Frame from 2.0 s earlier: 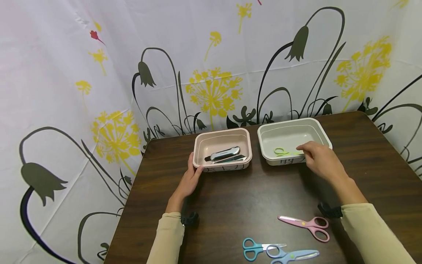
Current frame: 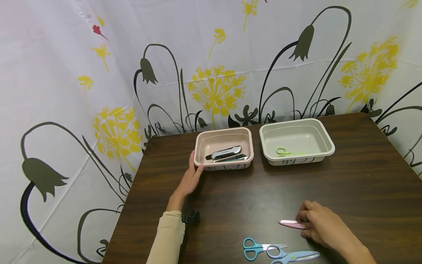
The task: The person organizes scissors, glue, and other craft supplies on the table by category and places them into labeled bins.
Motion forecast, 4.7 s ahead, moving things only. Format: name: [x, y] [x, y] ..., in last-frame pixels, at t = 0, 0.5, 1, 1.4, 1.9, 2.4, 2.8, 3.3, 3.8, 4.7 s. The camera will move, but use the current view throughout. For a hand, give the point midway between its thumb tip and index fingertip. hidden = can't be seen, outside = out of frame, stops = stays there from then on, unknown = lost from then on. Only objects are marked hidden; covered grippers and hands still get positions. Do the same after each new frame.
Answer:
pink scissors: [303, 225] [300, 225] [299, 222] [298, 219] [298, 200] [298, 184] [297, 161] [295, 154] [294, 155] hidden
right hand: [289, 228] [290, 224] [288, 222] [287, 218] [288, 199] [292, 183] [292, 161] [291, 153] stops

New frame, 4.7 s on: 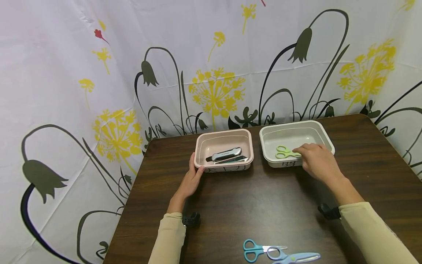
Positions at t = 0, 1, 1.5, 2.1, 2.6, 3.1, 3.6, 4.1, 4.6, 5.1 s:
light blue scissors with blade cover: [292, 258] [292, 258] [292, 258] [291, 252] [295, 255] [297, 251] [304, 215] [308, 175] [307, 153] [302, 155]
right hand: [289, 152] [278, 213] [278, 249] [282, 251] [288, 256] [289, 253] [295, 217] [300, 176] [302, 153] [299, 154]

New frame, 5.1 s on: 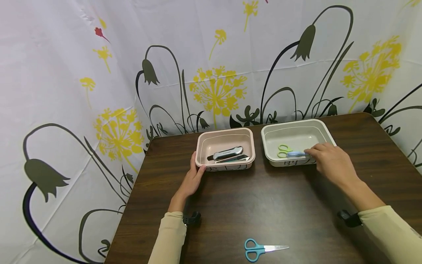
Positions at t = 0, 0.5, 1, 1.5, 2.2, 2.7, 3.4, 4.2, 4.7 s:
light blue scissors with blade cover: [305, 154] [302, 155] hidden hidden [319, 153] stops
teal-handled scissors: [264, 249] [264, 249] [264, 249] [264, 249] [264, 249] [265, 248] [266, 252] [270, 249] [276, 230]
right hand: [302, 153] [300, 156] [301, 156] [293, 158] [254, 235] [256, 248] [255, 251] [259, 245] [265, 226]

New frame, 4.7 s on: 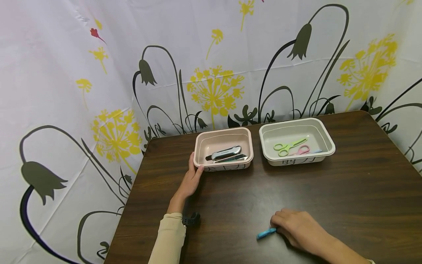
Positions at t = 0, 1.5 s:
teal-handled scissors: [274, 230] [303, 153]
right hand: [263, 225] [294, 151]

